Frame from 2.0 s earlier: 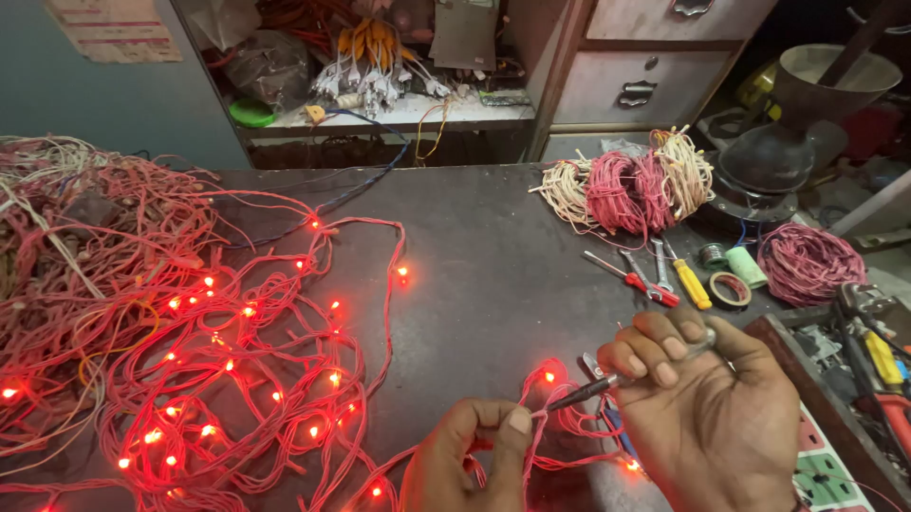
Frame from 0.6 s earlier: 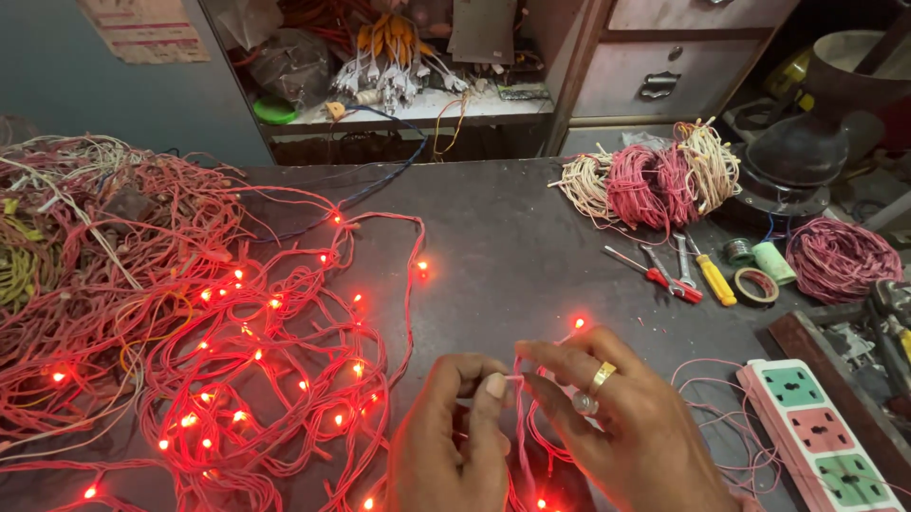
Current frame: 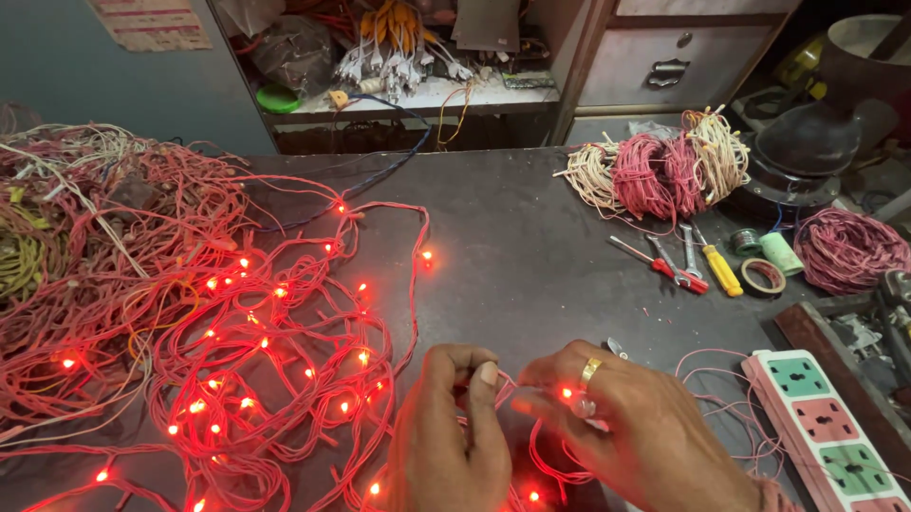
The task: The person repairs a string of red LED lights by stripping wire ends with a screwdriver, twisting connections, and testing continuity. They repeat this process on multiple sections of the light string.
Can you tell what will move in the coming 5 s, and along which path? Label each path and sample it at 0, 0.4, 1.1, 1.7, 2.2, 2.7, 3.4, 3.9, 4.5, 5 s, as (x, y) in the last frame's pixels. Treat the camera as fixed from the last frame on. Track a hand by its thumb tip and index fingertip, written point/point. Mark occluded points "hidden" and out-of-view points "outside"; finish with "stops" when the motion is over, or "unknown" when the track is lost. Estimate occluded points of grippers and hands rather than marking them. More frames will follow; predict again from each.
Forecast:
clear-handled tester screwdriver: (585, 408) (583, 411) (609, 399) (631, 397) (633, 399) (658, 412) (651, 405) (661, 398) (653, 390) (742, 336)
left hand: (485, 366)/(482, 353) (491, 374)/(487, 367) (503, 367)/(505, 359) (504, 362)/(519, 363) (506, 372)/(518, 348) (506, 376)/(514, 338) (513, 373)/(524, 355) (527, 390)/(550, 391) (525, 385)/(546, 385) (521, 389)/(528, 390)
right hand: (535, 415)/(530, 382) (561, 423)/(535, 393) (554, 388)/(543, 374) (562, 398)/(546, 377) (566, 397)/(552, 378) (574, 409)/(555, 386) (571, 404)/(561, 394) (583, 396)/(567, 380) (578, 400)/(560, 373) (829, 285)/(781, 318)

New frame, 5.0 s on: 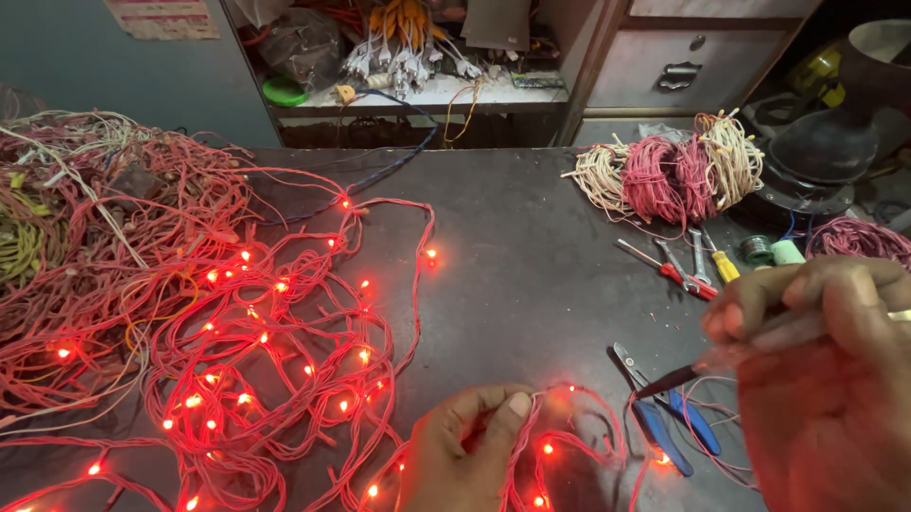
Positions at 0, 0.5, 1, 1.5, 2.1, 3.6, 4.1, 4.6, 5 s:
clear-handled tester screwdriver: (754, 346) (734, 348) (576, 405) (559, 414) (562, 440) (735, 356) (603, 429) (577, 456) (602, 455)
left hand: (523, 393)/(530, 393) (503, 411)/(500, 406) (497, 422)/(490, 409) (499, 407)/(490, 401) (485, 403)/(481, 391) (500, 414)/(493, 402) stops
right hand: (847, 295)/(795, 328) (821, 319)/(755, 330) (552, 427)/(550, 402) (529, 437)/(537, 417) (540, 455)/(538, 433) (843, 343)/(786, 344) (548, 432)/(548, 412) (552, 462)/(527, 426) (568, 474)/(546, 443)

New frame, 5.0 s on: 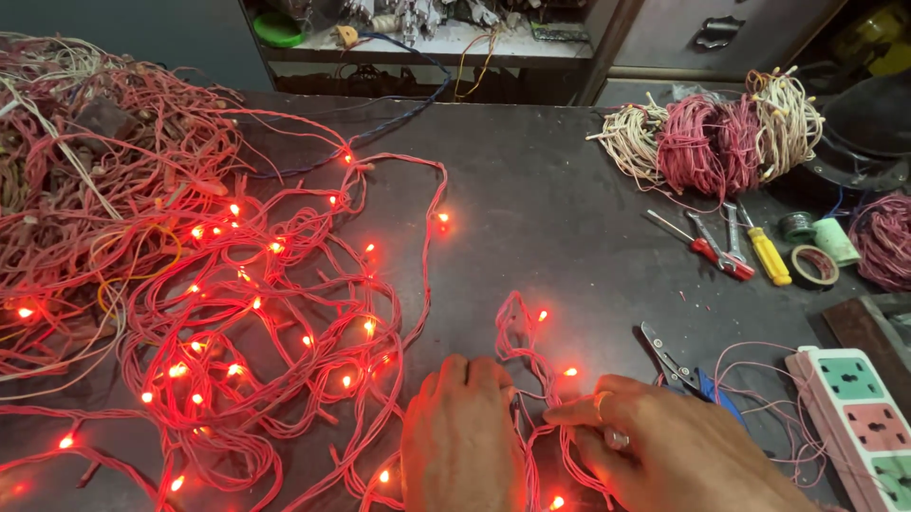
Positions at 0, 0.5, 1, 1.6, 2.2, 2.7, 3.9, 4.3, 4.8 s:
clear-handled tester screwdriver: (615, 438) (631, 424) (640, 405) (660, 430) (606, 379) (602, 408) (602, 403) (690, 397) (664, 370)
left hand: (506, 396)/(498, 382) (506, 394)/(499, 376) (479, 384)/(471, 366) (420, 355)/(405, 345) (423, 368)/(417, 347) (366, 354)/(358, 319) (521, 408)/(515, 389) (506, 398)/(505, 384) (516, 406)/(515, 390)
right hand: (579, 456)/(555, 422) (577, 456)/(606, 446) (583, 437)/(631, 446) (639, 464)/(652, 465) (548, 382)/(575, 356) (601, 401)/(564, 381) (557, 415)/(555, 394) (685, 336)/(645, 319) (780, 339)/(708, 361)

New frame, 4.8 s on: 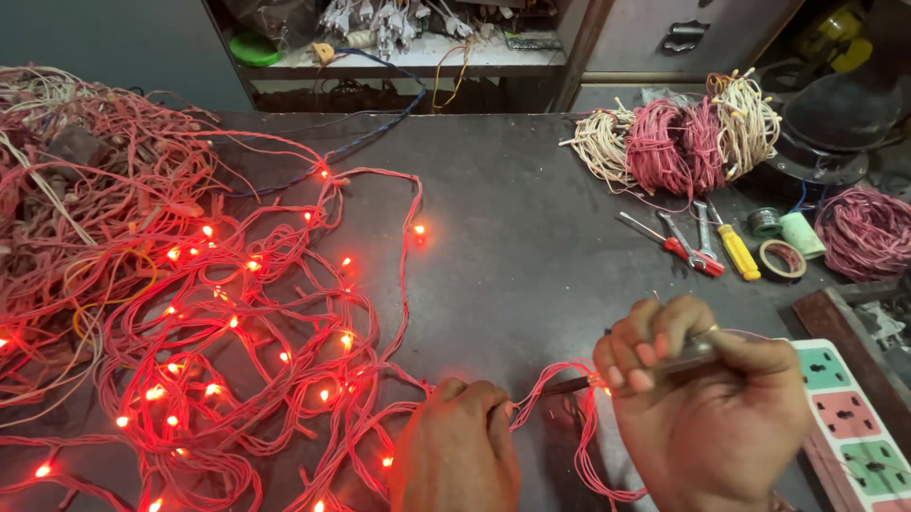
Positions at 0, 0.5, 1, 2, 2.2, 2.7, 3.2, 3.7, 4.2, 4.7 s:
clear-handled tester screwdriver: (638, 368) (624, 375) (617, 376) (608, 373) (602, 375) (589, 363) stops
left hand: (501, 411)/(500, 394) (502, 415)/(502, 394) (502, 417)/(501, 402) (501, 420)/(500, 405) (500, 416)/(501, 402) (498, 414)/(500, 413) stops
right hand: (745, 332)/(678, 357) (714, 346)/(655, 376) (709, 346)/(649, 374) (700, 339)/(645, 357) (691, 338)/(631, 356) (675, 319)/(630, 336) (690, 325)/(651, 349) stops

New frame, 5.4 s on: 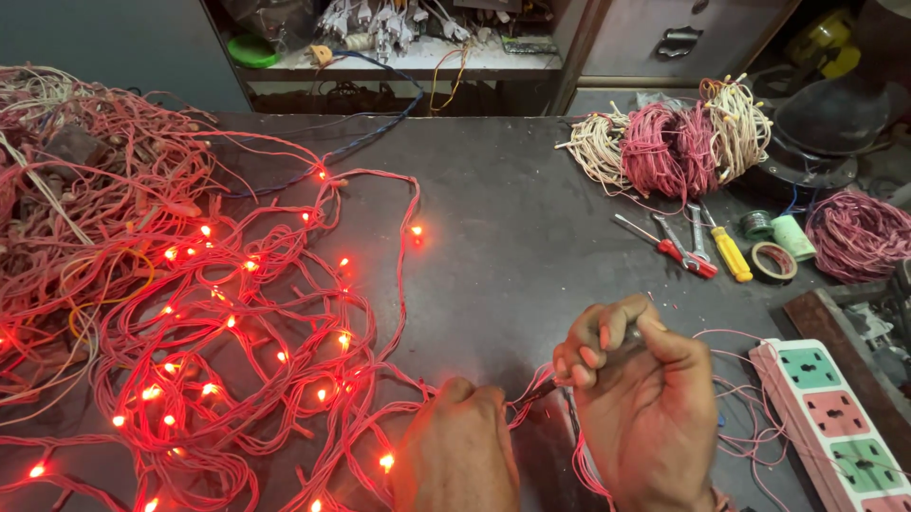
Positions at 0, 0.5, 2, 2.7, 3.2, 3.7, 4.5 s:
right hand: (658, 323)/(620, 344) (657, 317)/(619, 329) (676, 325)/(636, 337) (663, 329)/(626, 340) (658, 323)/(619, 337) (670, 326)/(630, 341) (680, 328)/(639, 343)

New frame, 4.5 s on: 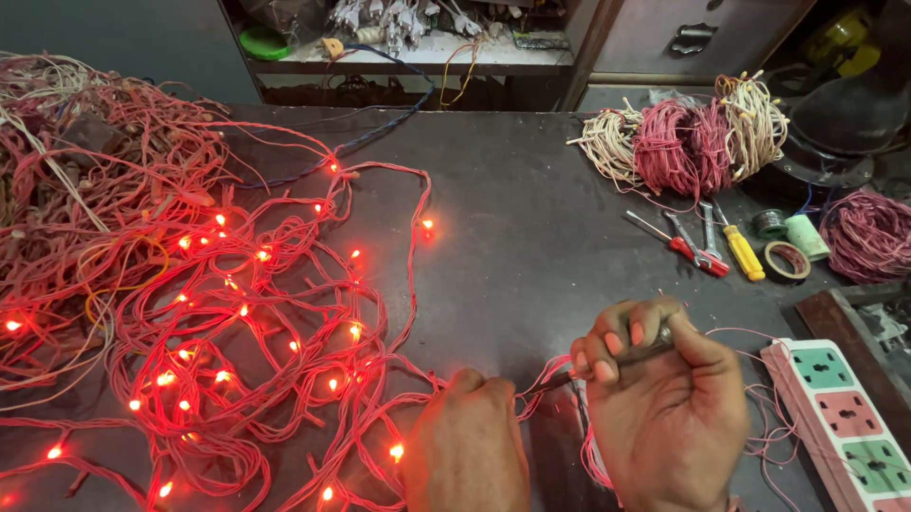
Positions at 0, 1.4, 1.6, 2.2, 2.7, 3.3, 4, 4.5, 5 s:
clear-handled tester screwdriver: (601, 364) (600, 363) (600, 363) (599, 362) (595, 361) (585, 356) (584, 348) (612, 346) (718, 332)
left hand: (504, 406)/(502, 406) (505, 404)/(504, 407) (506, 404)/(505, 408) (504, 406)/(504, 409) (505, 407)/(503, 409) (501, 411)/(499, 397) (506, 400)/(502, 390) (517, 397)/(511, 391) (495, 391)/(493, 381)
right hand: (692, 326)/(650, 340) (692, 327)/(649, 342) (693, 328)/(650, 340) (693, 328)/(649, 341) (679, 323)/(638, 337) (657, 319)/(618, 329) (658, 302)/(602, 304) (703, 301)/(662, 304) (819, 256)/(780, 298)

